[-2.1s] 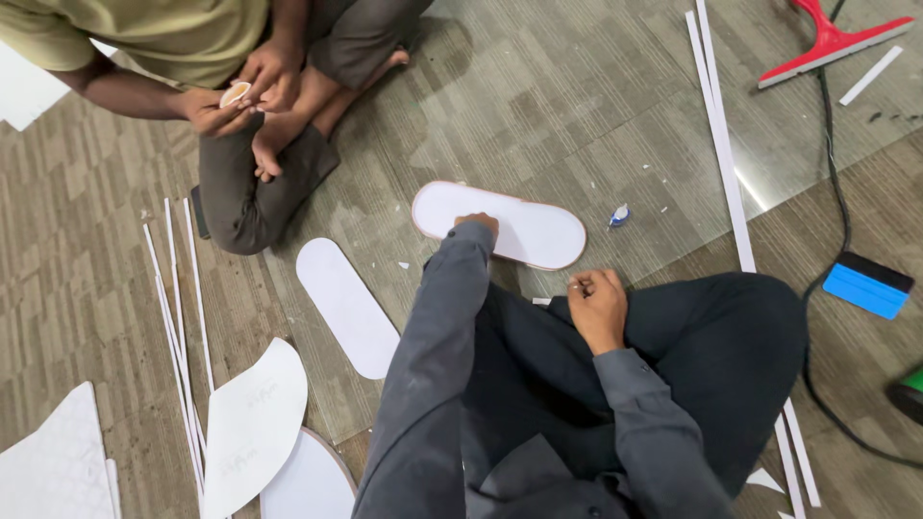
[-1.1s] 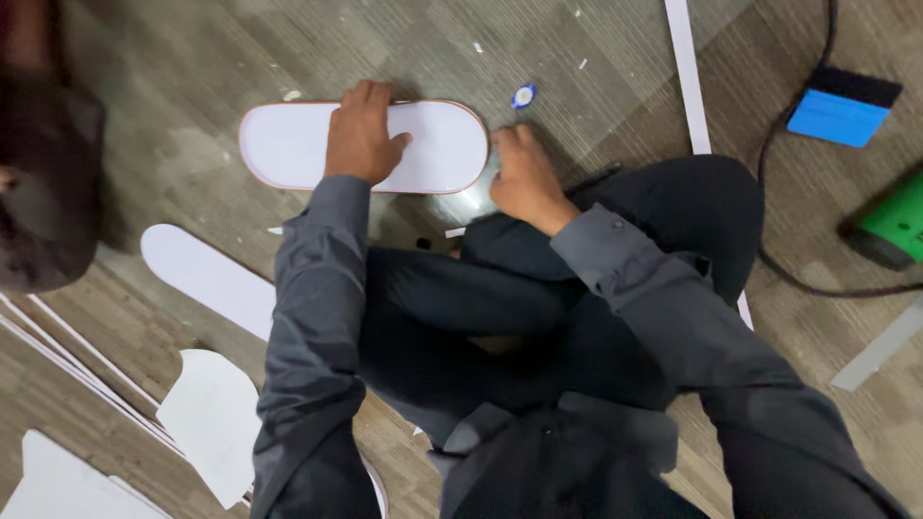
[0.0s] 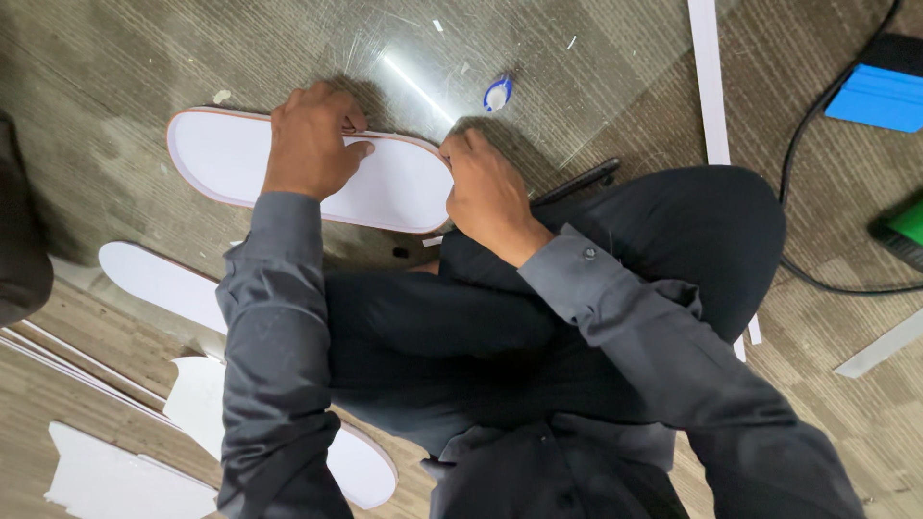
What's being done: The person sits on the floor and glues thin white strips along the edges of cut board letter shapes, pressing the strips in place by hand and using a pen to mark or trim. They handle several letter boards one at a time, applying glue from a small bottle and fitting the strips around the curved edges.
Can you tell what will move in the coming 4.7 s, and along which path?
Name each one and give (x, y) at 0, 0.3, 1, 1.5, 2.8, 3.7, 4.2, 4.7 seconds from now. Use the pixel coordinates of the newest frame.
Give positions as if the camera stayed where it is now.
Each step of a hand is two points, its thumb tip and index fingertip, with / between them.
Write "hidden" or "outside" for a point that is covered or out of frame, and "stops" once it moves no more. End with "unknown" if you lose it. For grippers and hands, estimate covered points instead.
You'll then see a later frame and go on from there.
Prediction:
white oval board with copper-colored rim: (312, 169) (309, 165) (305, 161) (305, 159) (292, 157) (283, 156) (279, 156) (274, 157)
left hand: (370, 150)/(359, 130) (369, 145)/(360, 128) (364, 133)/(359, 125) (353, 125)/(358, 124) (397, 131)/(396, 127) (393, 131)/(389, 125) stops
right hand: (461, 179)/(446, 156) (440, 168)/(445, 155) (441, 156)/(442, 149) (442, 155)/(441, 148) (477, 156)/(457, 145) (504, 152)/(494, 153) (494, 154)/(483, 152) (415, 155)/(434, 154)

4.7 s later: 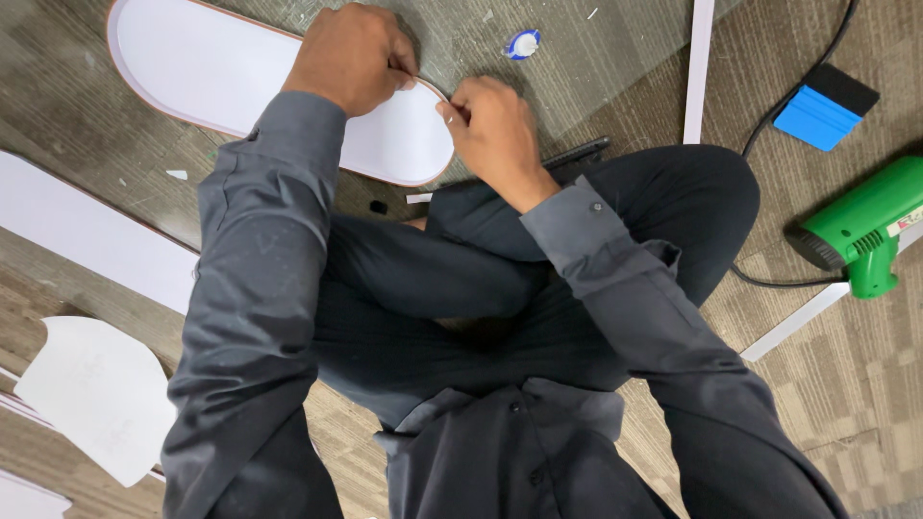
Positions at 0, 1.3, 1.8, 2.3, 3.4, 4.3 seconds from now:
small blue glue bottle: (524, 43) (524, 43) (524, 43) (524, 43) (432, 176) (433, 166)
left hand: (407, 80)/(406, 74) (408, 91)/(399, 78) (405, 93)/(398, 75) (406, 92)/(400, 79) (418, 82)/(413, 66) (426, 74)/(416, 52)
right hand: (440, 108)/(458, 111) (440, 111)/(453, 112) (434, 120)/(452, 122) (502, 123)/(518, 108) (408, 183)/(441, 164) (413, 169)/(442, 157)

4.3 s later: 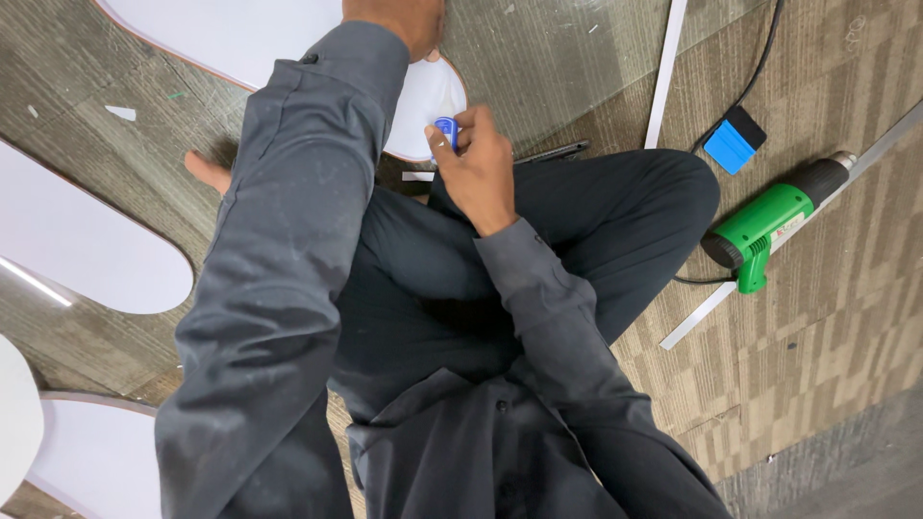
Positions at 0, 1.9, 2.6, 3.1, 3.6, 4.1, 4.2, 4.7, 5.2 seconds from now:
white oval board with copper-colored rim: (274, 36) (280, 52) (288, 35) (278, 38) (272, 33) (278, 37) (284, 38) (304, 54) (297, 49)
small blue glue bottle: (446, 133) (540, 70) stops
left hand: (437, 47)/(429, 24) (430, 62)/(424, 49) (428, 68)/(427, 61) (433, 65)/(431, 57) (431, 63)/(429, 57) (427, 66)/(425, 60) (427, 60)/(424, 50) outside (293, 72)/(250, 104)
right hand: (429, 131)/(457, 124) (537, 97)/(567, 75) (763, 340)/(764, 358) (745, 346)/(752, 360) (730, 352)/(736, 369) (721, 233)/(707, 191) (656, 167)/(668, 151) (543, 117)/(554, 100) (542, 93)/(573, 62)

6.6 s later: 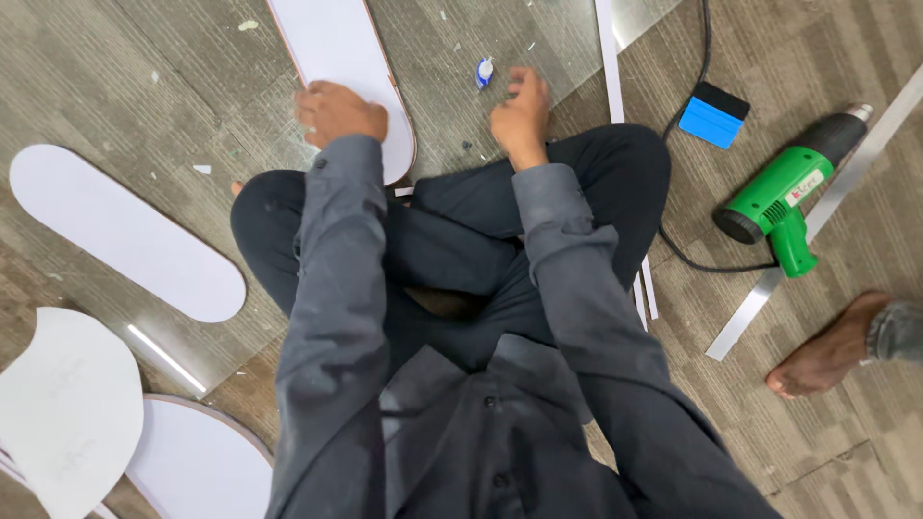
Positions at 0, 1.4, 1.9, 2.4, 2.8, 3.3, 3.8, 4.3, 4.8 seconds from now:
white oval board with copper-colored rim: (343, 58) outside (336, 50) stops
black pen-style cutter: (526, 159) (526, 159) (526, 159) (526, 159) (526, 159) (526, 159) (526, 159) (526, 159) (590, 147)
left hand: (372, 106)/(315, 86) (361, 74)/(293, 64) (297, 93)/(255, 52) (348, 328)/(312, 311) (356, 331)/(327, 313) (351, 331)/(325, 313) (321, 283)/(296, 269) (241, 207)/(219, 207) (243, 209)/(226, 214)
right hand: (498, 100)/(510, 58) (625, 245)/(653, 223) (596, 211)/(608, 174) (614, 182)/(620, 144) (609, 163)/(610, 122) (575, 182)/(573, 138) (543, 180)/(529, 137) (517, 244)/(534, 207) (507, 196)/(499, 185)

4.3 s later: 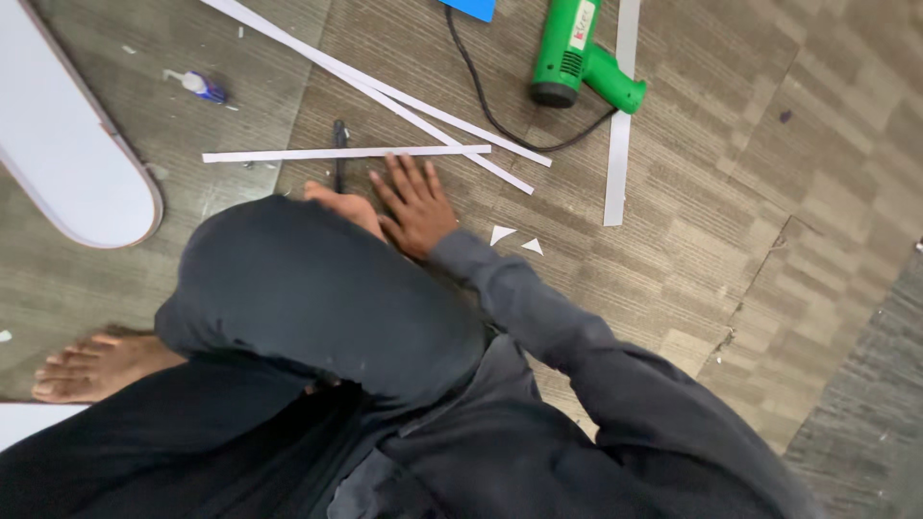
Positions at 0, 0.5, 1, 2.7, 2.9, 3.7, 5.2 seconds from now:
white oval board with copper-colored rim: (50, 123) (50, 123) (50, 123) (62, 133) (74, 127) (56, 148) (69, 200)
black pen-style cutter: (340, 156) (380, 97) (432, 18) (176, 158) (156, 161) (135, 161) (129, 168)
short thin white strip: (346, 153) (340, 137) (352, 128) stops
left hand: (99, 333)/(77, 346) (94, 336)/(80, 350) outside (3, 182)/outside (51, 164)/(7, 142) (125, 161)/(127, 162) (128, 169)/(127, 165)
right hand: (380, 216)/(373, 172) (343, 176)/(328, 170) (447, 43)/(449, 21) (214, 175)/(196, 149) (197, 174)/(179, 149) (182, 164)/(153, 140) (197, 175)/(151, 139)

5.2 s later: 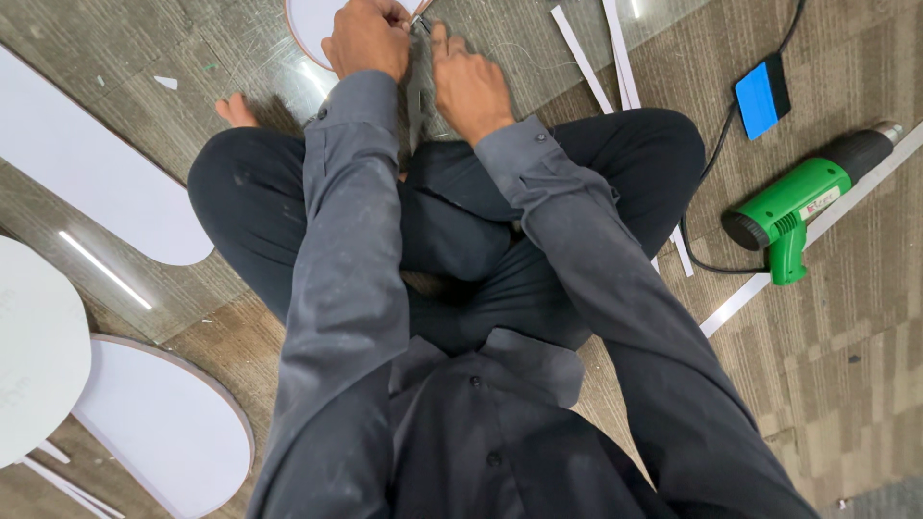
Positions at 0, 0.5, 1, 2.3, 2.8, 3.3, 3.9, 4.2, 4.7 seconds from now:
white oval board with copper-colored rim: (353, 12) (326, 24) (320, 21) outside outside outside (306, 14) (303, 13) (295, 13)
black pen-style cutter: (428, 29) (426, 30) (459, 22) (488, 75) stops
left hand: (405, 18)/(407, 13) (407, 14)/(402, 10) (410, 14)/(405, 12) (384, 22)/(373, 16) outside outside (350, 88)/(330, 83) (366, 37)/outside (386, 36)/(389, 32)
right hand: (447, 65)/(441, 7) (443, 62)/(439, 2) (463, 60)/(470, 6) (394, 89)/(389, 34) (390, 91)/(380, 36) (396, 82)/(379, 33) (429, 57)/(415, 12) (434, 63)/(416, 28) (422, 76)/(421, 51)

